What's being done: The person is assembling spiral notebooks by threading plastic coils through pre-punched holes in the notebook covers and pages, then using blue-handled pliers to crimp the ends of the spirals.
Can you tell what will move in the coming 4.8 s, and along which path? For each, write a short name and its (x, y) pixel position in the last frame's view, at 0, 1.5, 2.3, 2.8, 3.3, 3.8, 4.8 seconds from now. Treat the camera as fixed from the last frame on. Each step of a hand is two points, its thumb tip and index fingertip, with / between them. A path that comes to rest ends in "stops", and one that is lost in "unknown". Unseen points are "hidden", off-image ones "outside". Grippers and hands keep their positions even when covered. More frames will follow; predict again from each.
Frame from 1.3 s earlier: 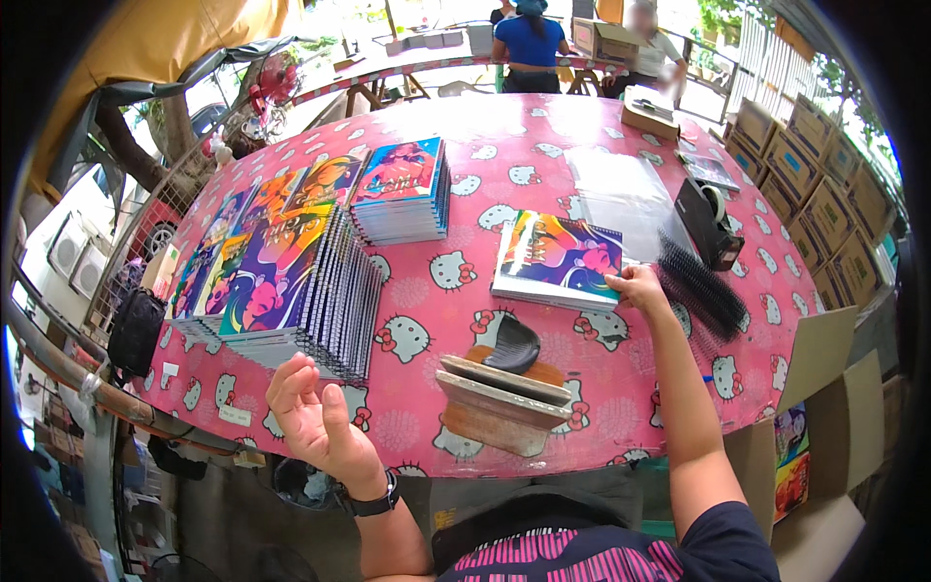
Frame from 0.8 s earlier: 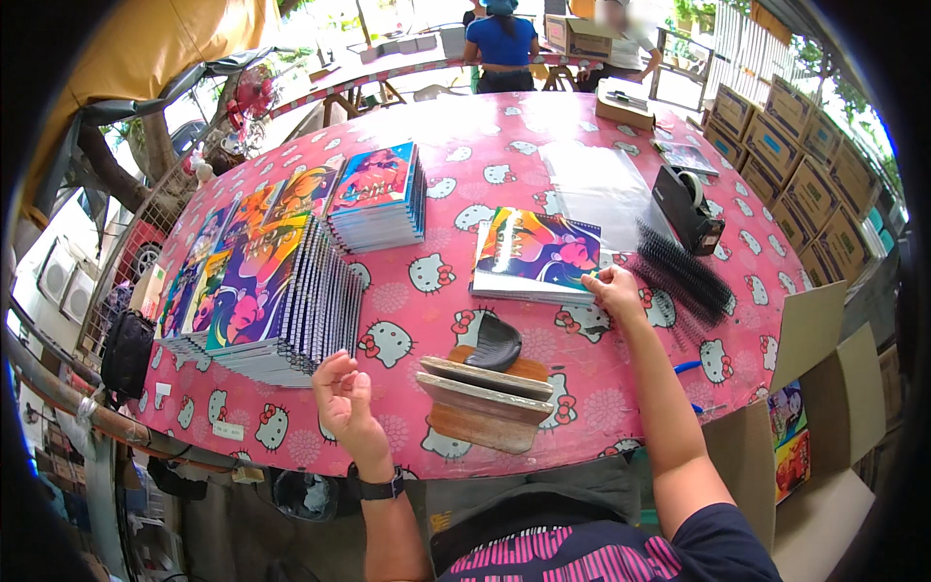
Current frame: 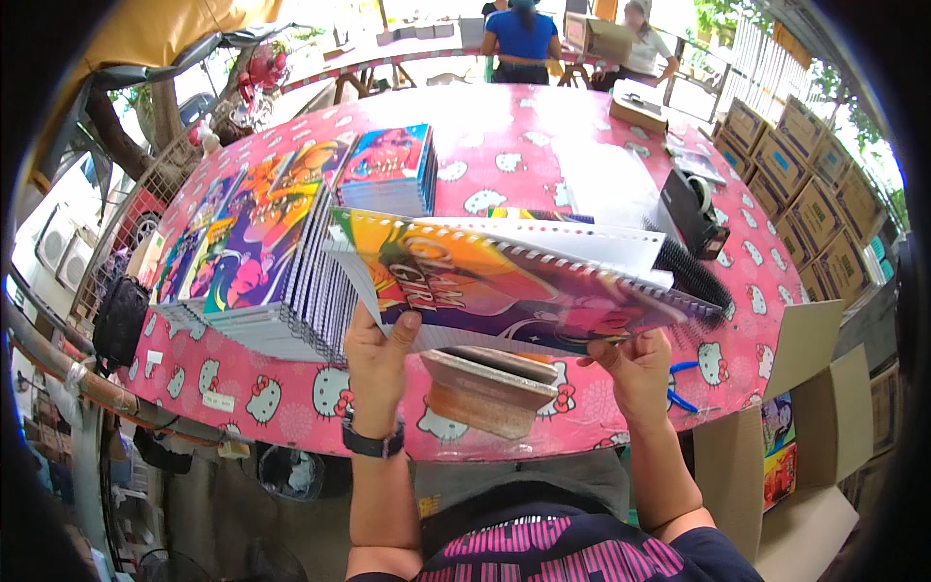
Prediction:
purple Glam Girl notebook: (509, 288) (478, 362) (470, 352) (467, 351) (459, 357) (455, 357) (473, 362)
black spiral coil: hidden hidden (623, 371) (620, 380) (596, 400) stops
black curved rubber pad: (499, 321) (499, 321) (499, 321) (499, 321) (499, 321) (529, 320) (567, 367)
left hand: (414, 313)/(401, 277) (396, 313)/(407, 299) (571, 384)/(559, 363) (556, 380)/(558, 364) (571, 394)/(569, 379) (582, 391)/(577, 374) (511, 371)/(481, 300)
right hand: (589, 345)/(601, 319) (670, 273)/(670, 264) (607, 380)/(601, 356) (601, 387)/(592, 368) (550, 351)/(537, 309) (540, 334)/(527, 316) (597, 366)/(560, 343)

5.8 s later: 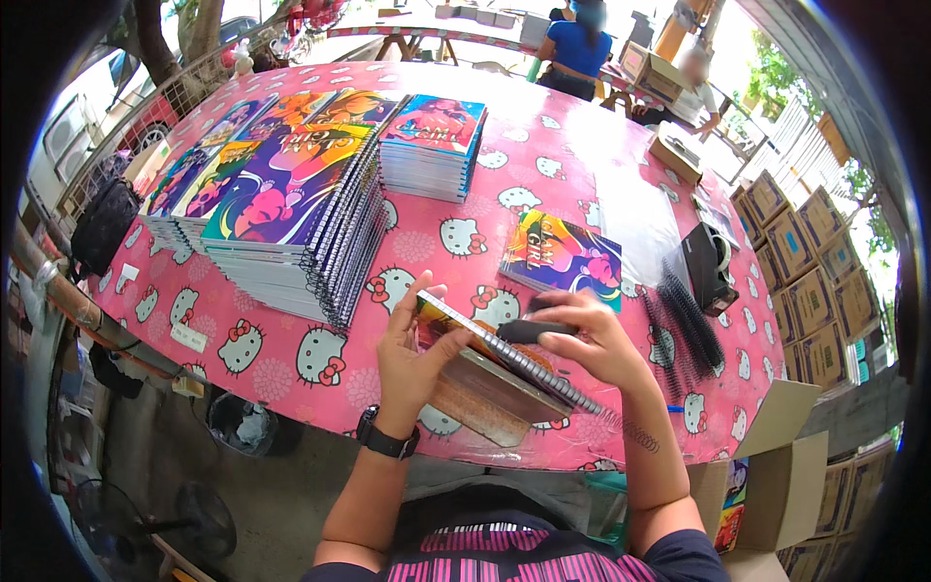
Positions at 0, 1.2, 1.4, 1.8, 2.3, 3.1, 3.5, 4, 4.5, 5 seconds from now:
purple Glam Girl notebook: (492, 356) (514, 361) (533, 368) (540, 389) (537, 337) (289, 187) (291, 179) stops
purple Glam Girl notebook: (564, 258) (564, 258) (564, 258) (564, 258) (564, 258) (567, 264) (589, 252) (529, 326) (477, 360) (516, 371)
black spiral coil: (585, 402) (539, 365) (567, 375) (584, 389) (568, 317) (351, 187) (343, 188) stops
black curved rubber pad: (532, 329) (518, 314) (526, 320) stops
left hand: (465, 334)/(428, 278) (456, 323)/(454, 289) (490, 337)/(483, 306) (535, 363)/(521, 340) (477, 300)/(463, 238) (216, 217)/(217, 198) (253, 241)/(202, 209) (427, 323)/(421, 297) (417, 339)/(415, 311) (425, 318)/(441, 310)
right hand: (556, 358)/(535, 333) (521, 332)/(518, 296) (550, 347)/(544, 292) (547, 371)/(546, 320) (603, 294)/(628, 219) (609, 288)/(618, 288) (632, 286)/(653, 286) (580, 394)/(605, 366) (573, 402)/(592, 389) (598, 391)/(596, 368)

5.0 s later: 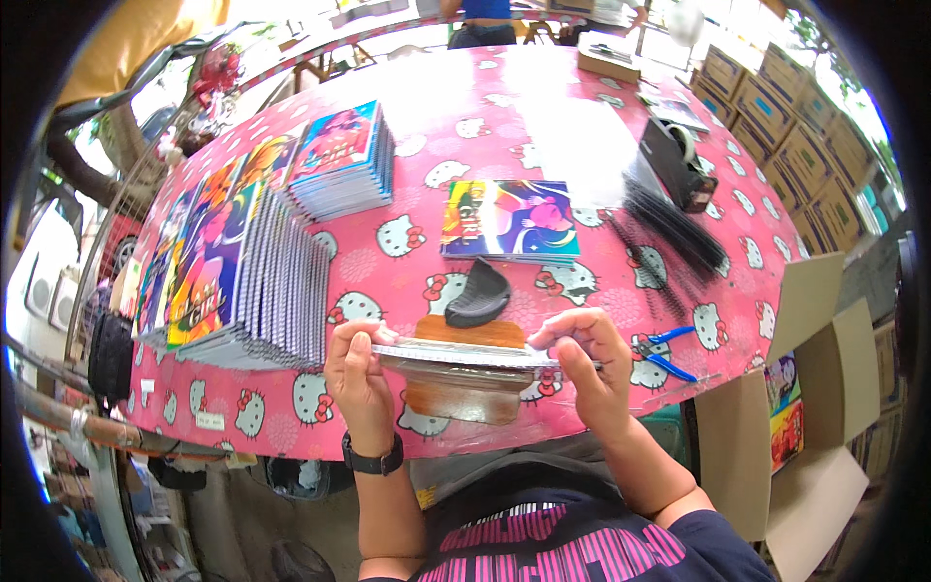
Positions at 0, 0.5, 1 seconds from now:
left hand: (352, 340)/(370, 324) (358, 325)/(361, 307) (437, 345)/(379, 298)
right hand: (549, 354)/(545, 326) (645, 256)/(656, 243) (647, 240)/(650, 227)

